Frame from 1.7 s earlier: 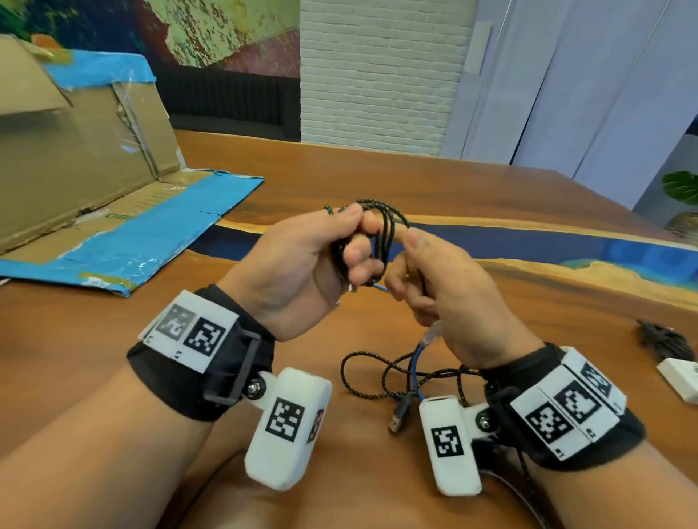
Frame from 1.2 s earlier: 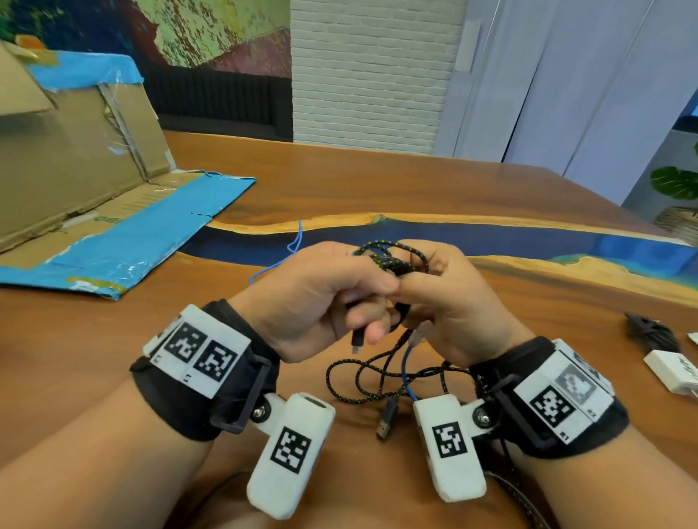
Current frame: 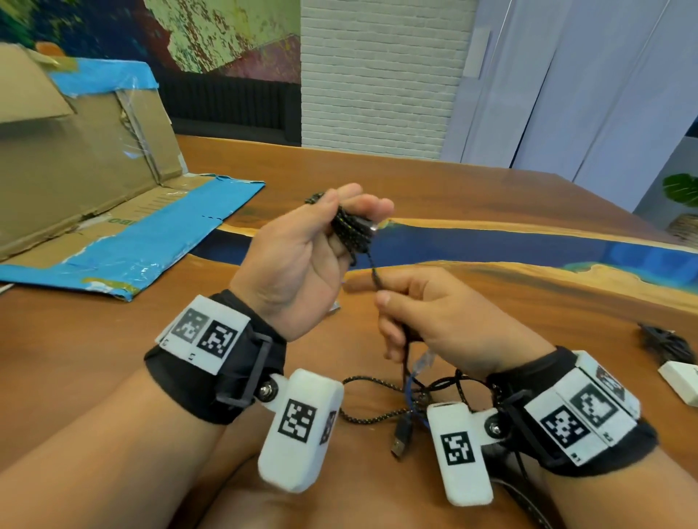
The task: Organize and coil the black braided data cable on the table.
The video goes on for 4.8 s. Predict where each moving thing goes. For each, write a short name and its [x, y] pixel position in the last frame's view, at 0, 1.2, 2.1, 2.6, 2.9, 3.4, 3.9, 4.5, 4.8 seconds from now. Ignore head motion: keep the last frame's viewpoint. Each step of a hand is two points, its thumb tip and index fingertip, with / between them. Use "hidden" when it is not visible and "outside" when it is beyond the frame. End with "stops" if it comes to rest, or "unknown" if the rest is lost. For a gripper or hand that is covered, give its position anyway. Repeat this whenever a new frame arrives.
black braided data cable: [353, 231] [363, 221] [356, 249] [384, 303] [350, 217] [368, 274] [360, 221] [381, 283] [385, 288]
left hand: [330, 193]/[362, 190] [334, 187]/[383, 182] [357, 227]/[349, 261] [403, 297]/[371, 328] [338, 196]/[374, 192] [404, 281]/[378, 316] [351, 204]/[390, 194] [412, 305]/[384, 320] [379, 243]/[370, 295]
right hand: [376, 298]/[345, 300] [378, 301]/[365, 318] [451, 260]/[443, 260] [496, 217]/[483, 239] [403, 298]/[384, 310] [450, 248]/[444, 242] [410, 269]/[395, 281] [422, 296]/[414, 293] [423, 289]/[409, 290]

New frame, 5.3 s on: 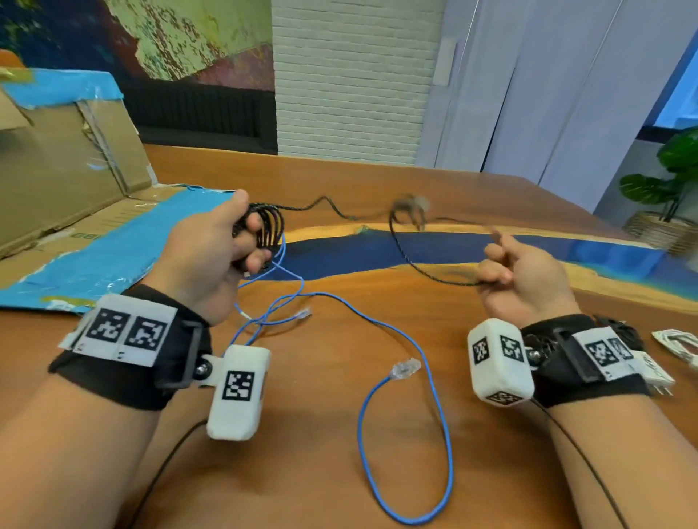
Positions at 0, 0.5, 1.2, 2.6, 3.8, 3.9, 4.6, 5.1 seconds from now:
black braided data cable: [264, 231] [334, 268] [310, 236] [347, 292] [354, 289] stops
left hand: [243, 192]/[253, 225] [323, 229]/[324, 270] [319, 235]/[344, 232] [365, 264]/[359, 310] [355, 238]/[357, 274] [353, 238]/[355, 275] [363, 253]/[359, 266] [352, 245]/[350, 267]
right hand: [501, 243]/[489, 234] [365, 269]/[368, 212] [342, 328]/[320, 324] [373, 268]/[385, 285] [349, 284]/[351, 260] [349, 289]/[361, 250] [362, 312]/[349, 244] [369, 245]/[345, 249]

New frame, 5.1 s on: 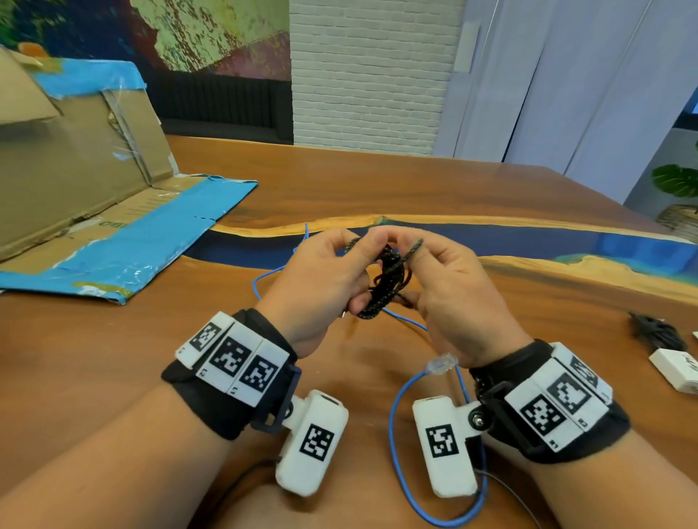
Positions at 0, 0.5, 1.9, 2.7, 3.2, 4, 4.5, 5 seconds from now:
black braided data cable: [383, 280] [367, 271] [328, 247] [369, 272] [337, 247] [346, 255] [369, 267] [383, 266]
left hand: [381, 234]/[376, 257] [362, 237]/[368, 252] [320, 214]/[327, 209] [362, 246]/[378, 238] [326, 221]/[341, 209] [333, 225]/[354, 215] [356, 236]/[381, 227] [369, 236]/[394, 225]
right hand: [399, 234]/[373, 238] [455, 214]/[417, 217] [456, 252]/[442, 243] [394, 317]/[396, 298] [455, 244]/[438, 231] [447, 250]/[439, 257] [411, 263]/[403, 255] [403, 274]/[371, 276]

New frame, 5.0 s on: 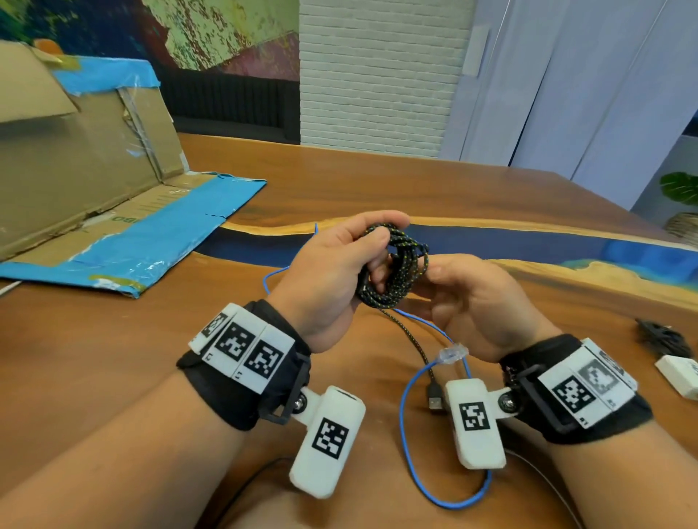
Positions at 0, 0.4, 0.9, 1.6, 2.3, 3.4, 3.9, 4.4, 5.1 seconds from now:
black braided data cable: [396, 266] [398, 265] [402, 263] [412, 257] [471, 228] [432, 248] [426, 246] [443, 238] [418, 252]
left hand: [382, 236]/[408, 226] [394, 246]/[410, 220] [385, 263]/[392, 219] [412, 265]/[382, 295] [399, 293]/[369, 325] [364, 256]/[391, 266] [370, 235]/[374, 259] [383, 244]/[388, 264] [345, 239]/[368, 230]
right hand: [415, 274]/[384, 276] [402, 276]/[394, 260] [415, 276]/[406, 218] [407, 259]/[414, 216] [474, 226]/[487, 193] [442, 248]/[451, 225] [449, 239]/[444, 223] [465, 233]/[474, 214] [450, 243]/[449, 226]

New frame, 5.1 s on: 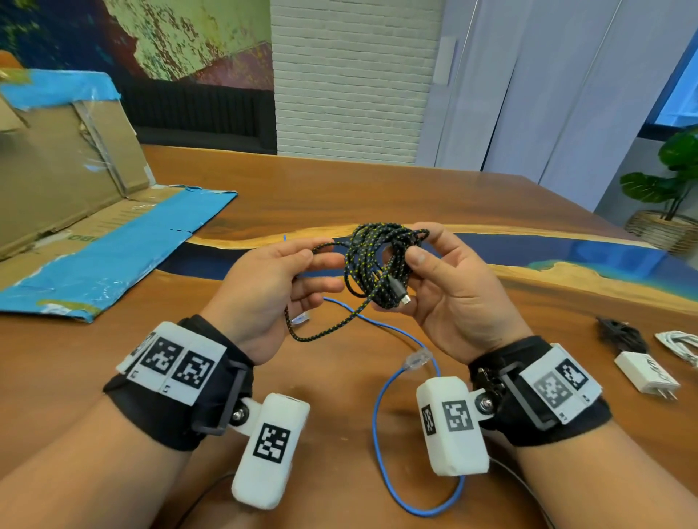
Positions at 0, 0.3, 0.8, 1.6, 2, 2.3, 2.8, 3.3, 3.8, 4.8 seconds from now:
black braided data cable: [378, 264] [377, 269] [369, 278] [364, 280] [357, 287] [369, 290] [431, 225] [384, 276] [374, 290] [354, 307]
left hand: [306, 253]/[330, 243] [307, 256]/[332, 250] [340, 278]/[358, 277] [372, 287]/[383, 275] [371, 323]/[384, 296] [377, 275]/[372, 263] [314, 249]/[325, 251] [343, 282]/[352, 273] [366, 295]/[358, 256] [360, 300]/[370, 257]
right hand: [406, 255]/[406, 237] [401, 259]/[402, 241] [389, 265]/[393, 248] [381, 270]/[396, 264] [371, 278]/[386, 274] [385, 272]/[403, 271] [449, 226]/[472, 227] [384, 281]/[376, 239] [374, 284]/[356, 242] [416, 234]/[417, 233]

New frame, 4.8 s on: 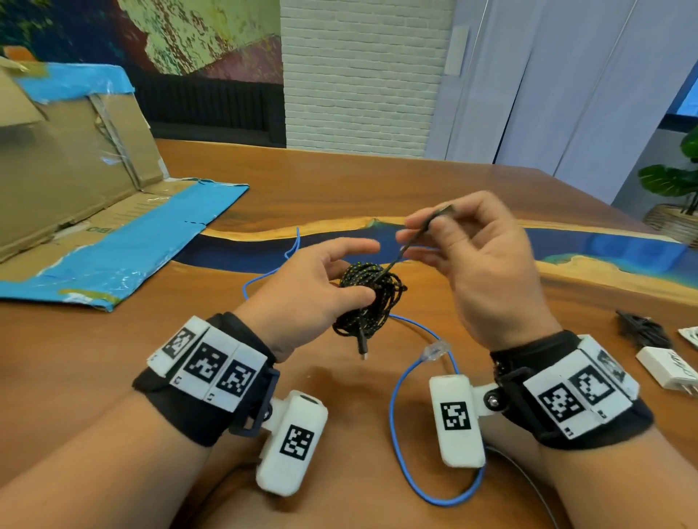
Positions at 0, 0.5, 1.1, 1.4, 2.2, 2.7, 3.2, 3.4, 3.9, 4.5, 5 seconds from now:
black braided data cable: [371, 297] [380, 281] [371, 273] [379, 290] [379, 290] [380, 300] [372, 300] [375, 302] [366, 282] [383, 274] outside
left hand: [376, 290]/[386, 247] [369, 267]/[381, 247] [356, 258]/[368, 248] [370, 269]/[386, 258] [371, 265]/[382, 249] [378, 275]/[399, 275] [364, 273]/[387, 272] [375, 273]/[389, 269] [360, 258]/[376, 244] [374, 247]/[389, 227] unknown
right hand: [434, 223]/[435, 222] [385, 273]/[373, 288] [395, 257]/[376, 286] [397, 257]/[385, 253] [401, 260]/[400, 233] [398, 266]/[378, 249] [369, 301]/[361, 270] [371, 282]/[375, 272] [414, 257]/[420, 248] [390, 260]/[384, 243] [692, 409]/[677, 395]

